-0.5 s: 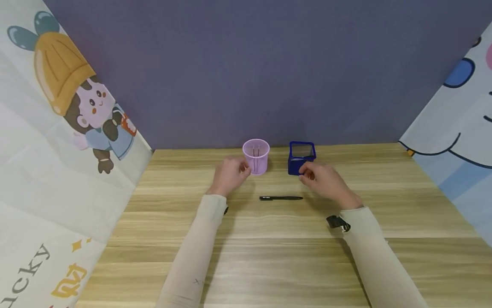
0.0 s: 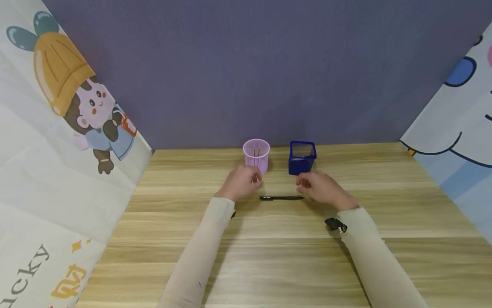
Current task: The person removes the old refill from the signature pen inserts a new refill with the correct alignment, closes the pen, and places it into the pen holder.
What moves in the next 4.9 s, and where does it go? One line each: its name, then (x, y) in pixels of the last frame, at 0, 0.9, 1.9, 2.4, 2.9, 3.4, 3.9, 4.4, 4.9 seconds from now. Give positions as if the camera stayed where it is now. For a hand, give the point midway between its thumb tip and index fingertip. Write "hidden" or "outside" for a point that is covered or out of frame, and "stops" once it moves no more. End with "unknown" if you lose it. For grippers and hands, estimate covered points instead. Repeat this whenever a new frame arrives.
black pen barrel: (273, 198) (273, 198) (274, 193) (274, 187) (274, 183) (273, 181) stops
black pen grip section with refill: (294, 198) (294, 198) (294, 193) (293, 188) (293, 183) (293, 181) stops
left hand: (263, 183) (273, 196) (272, 195) (272, 191) (273, 186) (272, 183) stops

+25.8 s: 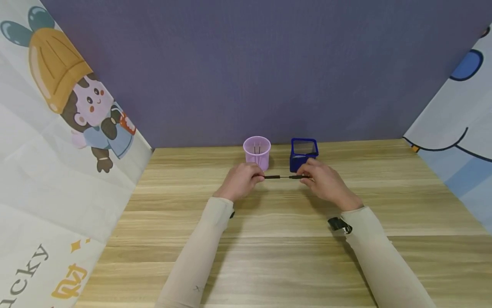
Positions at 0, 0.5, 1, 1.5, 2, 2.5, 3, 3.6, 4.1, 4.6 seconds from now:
black pen barrel: (268, 177) (266, 176) (264, 175) (262, 175) (261, 179) (264, 185) stops
left hand: (266, 179) (264, 178) (262, 177) (260, 177) (259, 181) (262, 188) (260, 192) (260, 192) (260, 192) (268, 181)

